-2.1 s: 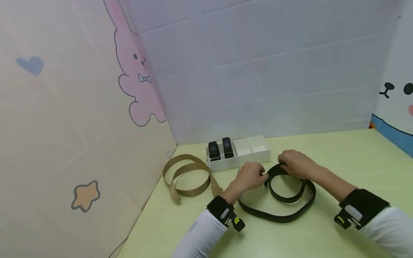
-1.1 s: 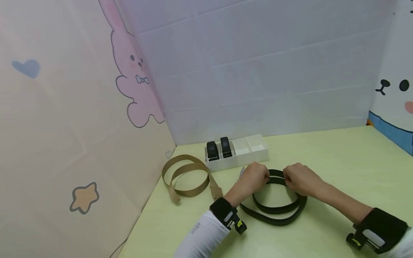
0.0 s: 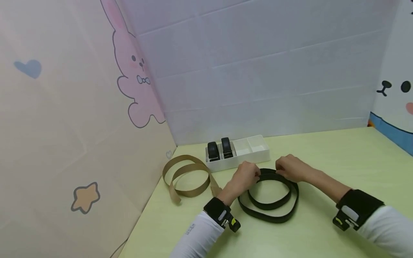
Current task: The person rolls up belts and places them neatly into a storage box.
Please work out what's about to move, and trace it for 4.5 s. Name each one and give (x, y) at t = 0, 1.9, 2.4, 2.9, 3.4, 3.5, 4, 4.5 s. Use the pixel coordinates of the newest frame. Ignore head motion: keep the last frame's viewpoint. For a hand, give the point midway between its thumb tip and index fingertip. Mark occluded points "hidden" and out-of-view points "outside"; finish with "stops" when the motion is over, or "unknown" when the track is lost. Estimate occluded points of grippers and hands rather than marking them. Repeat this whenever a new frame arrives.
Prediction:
black belt with silver buckle: (270, 201) (285, 199) (278, 203) (282, 210) (274, 210) (274, 210) (278, 207) (280, 206)
left hand: (259, 178) (251, 177) (256, 177) (257, 178) (248, 175) (241, 179) (244, 177) (254, 181)

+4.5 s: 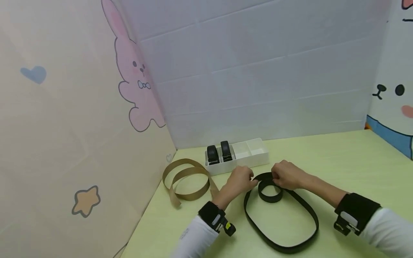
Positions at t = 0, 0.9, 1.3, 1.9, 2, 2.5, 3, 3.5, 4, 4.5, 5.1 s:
black belt with silver buckle: (279, 208) (272, 202) (272, 203) (272, 204) (272, 203) (274, 192) (272, 192) (267, 197) (269, 193) (272, 200) (267, 206)
left hand: (253, 183) (266, 180) (268, 182) (266, 184) (265, 184) (259, 185) (257, 184) stops
right hand: (274, 182) (272, 183) (269, 180) (271, 169) (276, 167) unknown

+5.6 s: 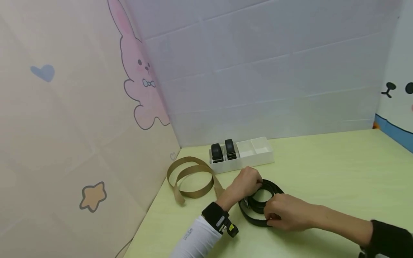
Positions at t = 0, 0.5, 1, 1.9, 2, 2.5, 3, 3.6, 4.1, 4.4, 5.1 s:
black belt with silver buckle: (259, 204) (265, 204) (265, 206) (275, 201) (270, 199) (276, 197) (278, 191) (274, 201) (273, 202) stops
left hand: (260, 186) (262, 184) (261, 183) (272, 210) (275, 221) (257, 210) (240, 202) (248, 186) (257, 186) (258, 183) (265, 187)
right hand: (268, 223) (265, 184) (262, 185) (265, 183) (266, 183) (282, 179) (292, 178) (281, 196) (277, 198) (275, 197) (270, 191)

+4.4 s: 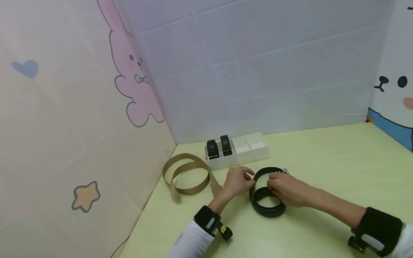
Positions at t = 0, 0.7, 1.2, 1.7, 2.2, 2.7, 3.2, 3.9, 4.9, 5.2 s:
black belt with silver buckle: (267, 196) (267, 199) (269, 195) (267, 193) (265, 190) (263, 191) (263, 192) (264, 193) (271, 187) (272, 187)
left hand: (254, 179) (261, 183) (261, 185) (258, 182) (255, 179) (255, 178) (258, 178) (258, 177) (274, 204) (270, 201)
right hand: (271, 193) (266, 187) (277, 175) (291, 187) (295, 187) (289, 204) (276, 207) (261, 182) (273, 178) (275, 178)

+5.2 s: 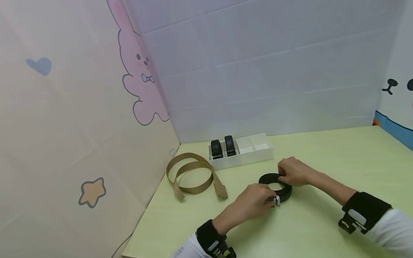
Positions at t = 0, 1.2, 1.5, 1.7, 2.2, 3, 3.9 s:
black belt with silver buckle: (276, 188) (277, 197) (271, 194) (267, 186) (261, 160) (253, 136) hidden
left hand: (274, 202) (270, 209) (269, 203) (266, 190) (257, 162) (251, 138) unknown
right hand: (279, 179) (274, 186) (274, 179) (276, 168) (264, 165) (256, 139) unknown

